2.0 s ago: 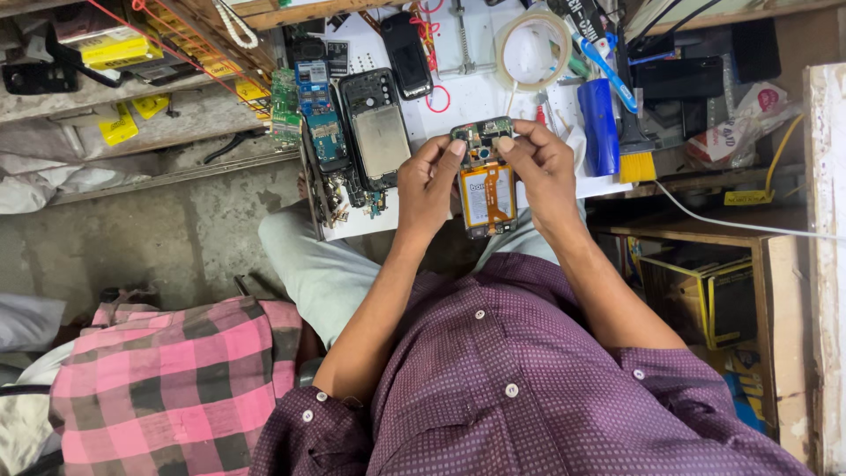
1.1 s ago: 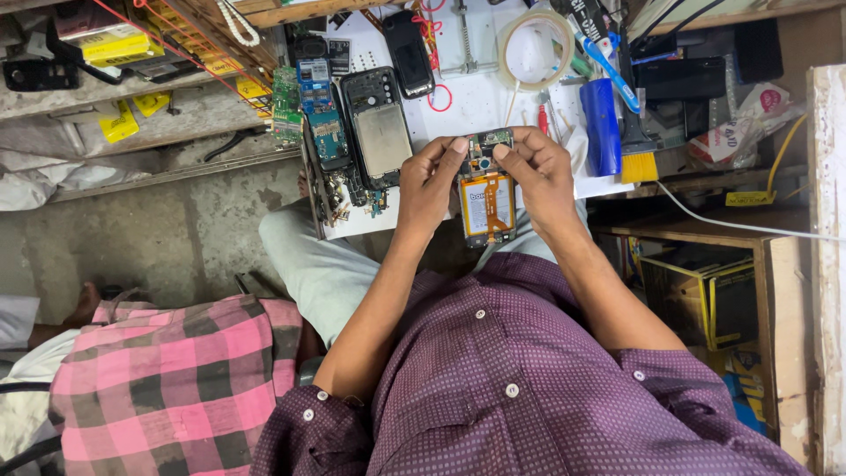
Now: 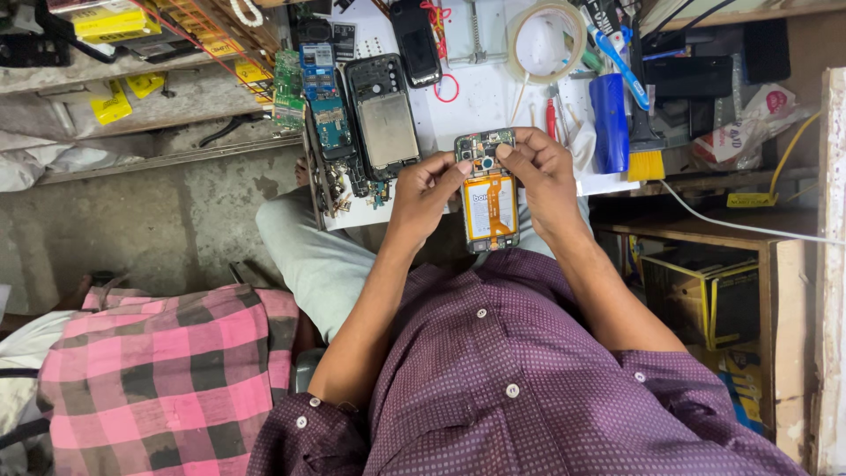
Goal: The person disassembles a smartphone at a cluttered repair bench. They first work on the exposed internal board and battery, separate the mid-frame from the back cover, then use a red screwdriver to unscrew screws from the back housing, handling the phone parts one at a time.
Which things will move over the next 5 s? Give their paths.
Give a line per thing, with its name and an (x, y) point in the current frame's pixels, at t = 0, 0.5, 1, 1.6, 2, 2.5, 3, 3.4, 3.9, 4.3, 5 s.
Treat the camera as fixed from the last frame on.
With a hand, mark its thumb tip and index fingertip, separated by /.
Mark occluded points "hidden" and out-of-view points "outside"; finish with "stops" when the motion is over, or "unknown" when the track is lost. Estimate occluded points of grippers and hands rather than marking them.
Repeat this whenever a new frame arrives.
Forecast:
opened smartphone with exposed board and battery: (488, 190) (487, 190) (483, 190) (457, 187) (417, 196) (418, 200) (412, 203) (415, 206) (398, 208) (414, 208) (428, 211)
cotton swab: (520, 95) (520, 95) (520, 95) (520, 95) (520, 95) (520, 95) (520, 95) (520, 95) (520, 95) (495, 127) (450, 184)
left hand: (468, 165)/(470, 176) (465, 163)/(469, 172) (454, 161)/(466, 158) (431, 166)/(445, 176) (390, 178)/(406, 177) (382, 183)/(399, 181) (394, 194)/(397, 175) (409, 197)/(395, 170) (394, 195)/(374, 157) (410, 198)/(390, 166) (428, 204)/(408, 164)
right hand: (501, 150)/(495, 140) (500, 148)/(494, 138) (496, 146)/(489, 138) (465, 142)/(457, 135) (415, 150)/(408, 146) (414, 160)/(407, 152) (410, 162)/(407, 156) (417, 166)/(417, 160) (518, 103)/(531, 105) (510, 94)/(515, 96) (452, 188)/(449, 176)

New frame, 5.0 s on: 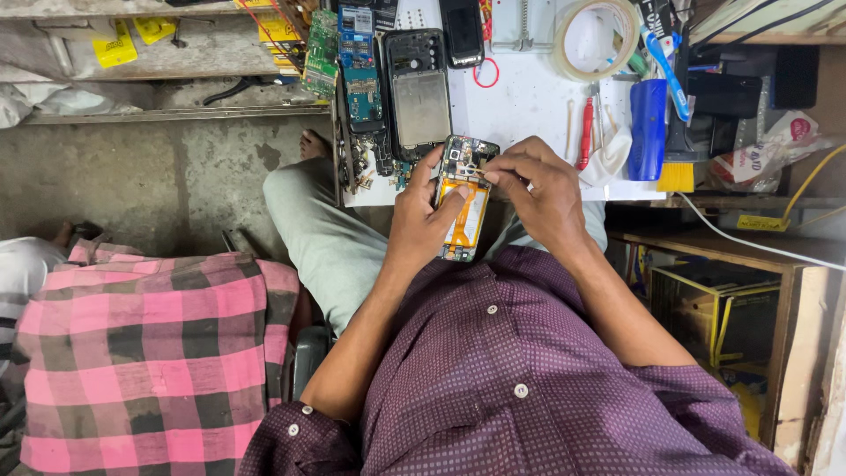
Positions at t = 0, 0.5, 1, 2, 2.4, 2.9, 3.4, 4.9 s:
cotton swab: (481, 173) (478, 177) (484, 168) (529, 138) (519, 149) (501, 157) (496, 163) (490, 167)
right hand: (492, 176)/(491, 164) (488, 180)/(484, 167) (494, 171)/(492, 160) (531, 139)/(528, 139) (520, 150)/(534, 145) (510, 166)/(517, 160) (502, 174)/(496, 158) (512, 180)/(494, 164)

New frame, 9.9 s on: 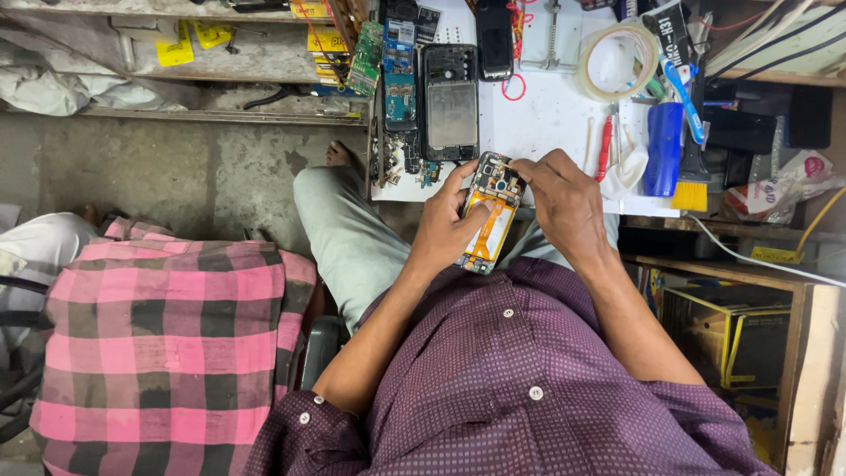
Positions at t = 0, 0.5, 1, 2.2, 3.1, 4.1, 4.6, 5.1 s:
opened smartphone with exposed board and battery: (490, 213) (490, 212) (480, 203) (494, 153) (465, 165) (443, 239) (448, 238) (450, 236)
black phone mid-frame with silver plate: (451, 102) (451, 102) (451, 102) (451, 102) (451, 102) (452, 100) (456, 101) (472, 95)
left hand: (488, 203)/(479, 160) (490, 203)/(484, 158) (479, 193)/(467, 154) (490, 147)/(475, 113) (425, 139)/(448, 136) (410, 199)/(434, 198) (414, 195)/(453, 196) (415, 194)/(459, 196)
right hand: (533, 179)/(517, 162) (533, 178)/(517, 158) (590, 167)/(578, 143) (518, 177)/(512, 151) (491, 183)/(481, 159) (476, 133)/(493, 91) (479, 128)/(483, 110) (498, 124)/(499, 109)

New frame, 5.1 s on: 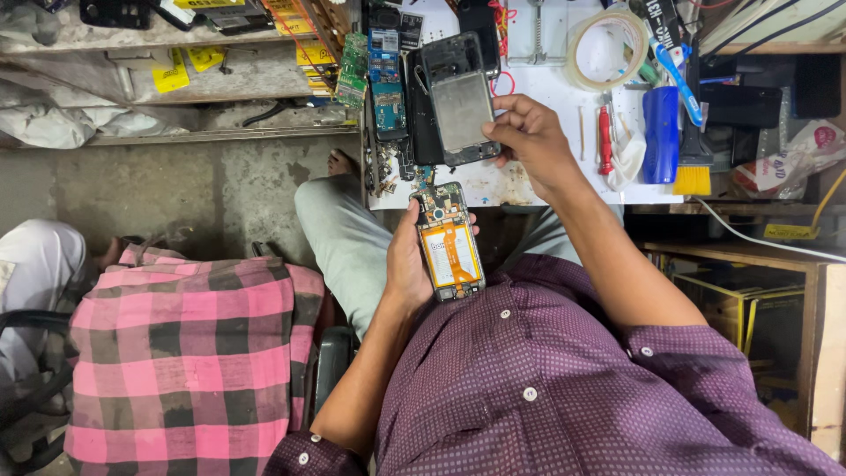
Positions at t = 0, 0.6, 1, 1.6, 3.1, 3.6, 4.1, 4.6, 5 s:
opened smartphone with exposed board and battery: (448, 242) (448, 180) (474, 142) (489, 137) (478, 140) (477, 145) stops
black phone mid-frame with silver plate: (460, 99) (529, 121) (532, 143) (546, 142) (579, 120) (572, 119) (525, 136) (504, 133) (542, 120)
left hand: (410, 203)/(454, 201) (440, 150)/(446, 143) (487, 115)/(472, 101) (502, 112)/(492, 94) (422, 116)/(479, 95) (429, 119)/(488, 106) (445, 131)/(487, 110) (446, 131)/(498, 113) (438, 130)/(492, 112)
right hand: (487, 127)/(487, 112) (558, 151)/(557, 131) (563, 170)/(559, 150) (598, 154)/(539, 155) (637, 142)/(564, 134) (622, 144)/(563, 131) (539, 179)/(532, 141) (521, 182)/(521, 139) (557, 162)/(550, 124)

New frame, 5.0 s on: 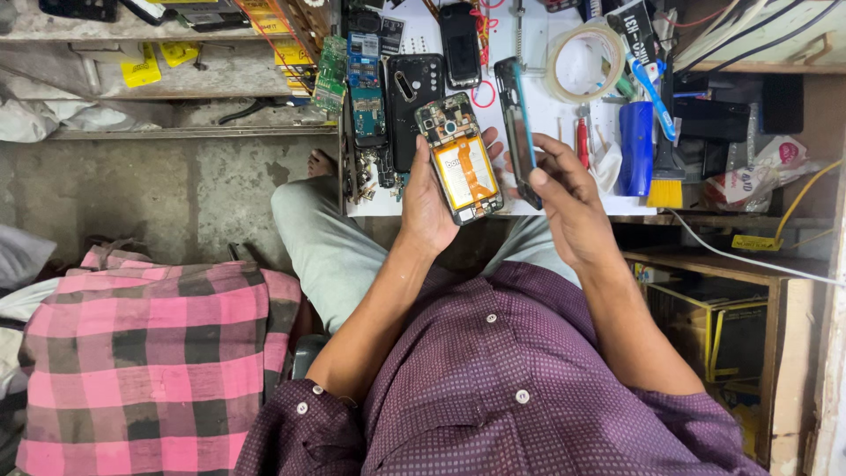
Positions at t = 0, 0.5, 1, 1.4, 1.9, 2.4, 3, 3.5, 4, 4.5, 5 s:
opened smartphone with exposed board and battery: (459, 159) (462, 160) (466, 164) (464, 167) (407, 168) (493, 198) (514, 237) (509, 241) stops
black phone mid-frame with silver plate: (520, 134) (516, 154) (517, 162) (516, 162) (512, 130) stops
left hand: (416, 140)/(470, 123) (430, 138)/(448, 128) (436, 140)/(452, 152) (434, 139)/(448, 131) (387, 134)/(381, 119) (484, 164)/(477, 142) (512, 225)/(495, 180) (502, 225)/(489, 190) (494, 215)/(491, 189) (490, 203)/(492, 181) (490, 204)/(499, 189)
right hand: (534, 176)/(528, 137) (543, 194)/(522, 157) (544, 203)/(523, 164) (546, 202)/(522, 164) (548, 144)/(505, 141) (537, 194)/(549, 146) (531, 234)/(536, 181) (524, 238)/(527, 187) (524, 237)/(528, 189) (527, 240)/(533, 193) (535, 227)/(533, 190)

